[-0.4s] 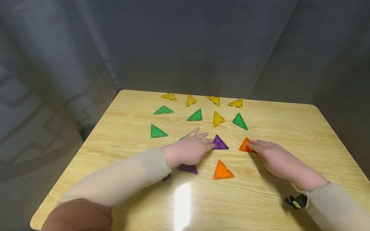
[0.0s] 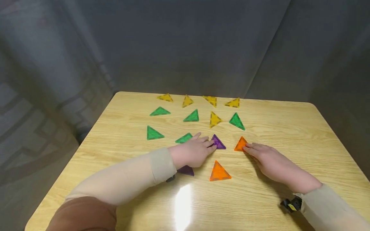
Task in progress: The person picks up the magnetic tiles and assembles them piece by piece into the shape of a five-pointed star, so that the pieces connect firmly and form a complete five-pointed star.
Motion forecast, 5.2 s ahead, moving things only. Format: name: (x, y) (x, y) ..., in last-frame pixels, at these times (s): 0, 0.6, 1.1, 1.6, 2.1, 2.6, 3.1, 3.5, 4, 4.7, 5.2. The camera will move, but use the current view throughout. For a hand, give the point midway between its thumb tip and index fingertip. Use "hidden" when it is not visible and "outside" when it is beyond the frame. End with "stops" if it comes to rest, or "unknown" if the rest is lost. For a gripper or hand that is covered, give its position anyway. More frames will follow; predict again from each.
purple triangle tile: (217, 143) (220, 144) (223, 143) (223, 143) (223, 143) (222, 143) (223, 143) (220, 142) (222, 145) (224, 148) (224, 149)
purple triangle tile: (187, 170) (187, 170) (187, 170) (187, 170) (187, 170) (187, 170) (187, 170) (187, 170) (189, 167) (216, 158) (217, 155)
orange triangle tile: (242, 146) (233, 145) (231, 144) (232, 144) (232, 144) (232, 144) (232, 144) (232, 144) (233, 146) (235, 150) (235, 151)
orange triangle tile: (219, 173) (219, 173) (219, 173) (218, 172) (237, 163) (239, 156) (237, 154) (236, 155) (239, 157) (241, 163) (242, 164)
left hand: (212, 153) (216, 148) (221, 145) unknown
right hand: (251, 154) (241, 154) (239, 153) (224, 175) (240, 171) (243, 163) (241, 158) (240, 157) (242, 160) (244, 163) (244, 165)

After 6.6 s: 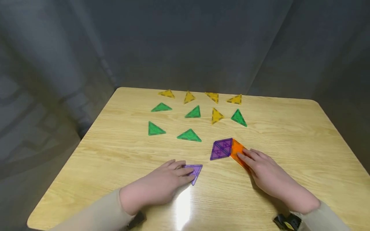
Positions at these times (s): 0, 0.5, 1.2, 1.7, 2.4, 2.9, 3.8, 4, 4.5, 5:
purple triangle tile: (193, 172) (224, 170) (224, 165) (225, 161) (220, 161) stops
green triangle tile: (154, 130) (154, 130) (154, 130) (154, 130) (156, 129) (156, 133) (169, 140) (172, 139) stops
green triangle tile: (190, 135) (190, 135) (190, 135) (190, 135) (187, 135) (186, 132) (183, 136) stops
left hand: (189, 182) (221, 180) (224, 175) (216, 161) (154, 132) (155, 134) (166, 142) (169, 141) (172, 139) (165, 123)
right hand: (246, 161) (246, 161) (247, 161) (248, 159) (200, 140) (195, 137) (186, 140) (185, 140) (184, 143) (186, 133)

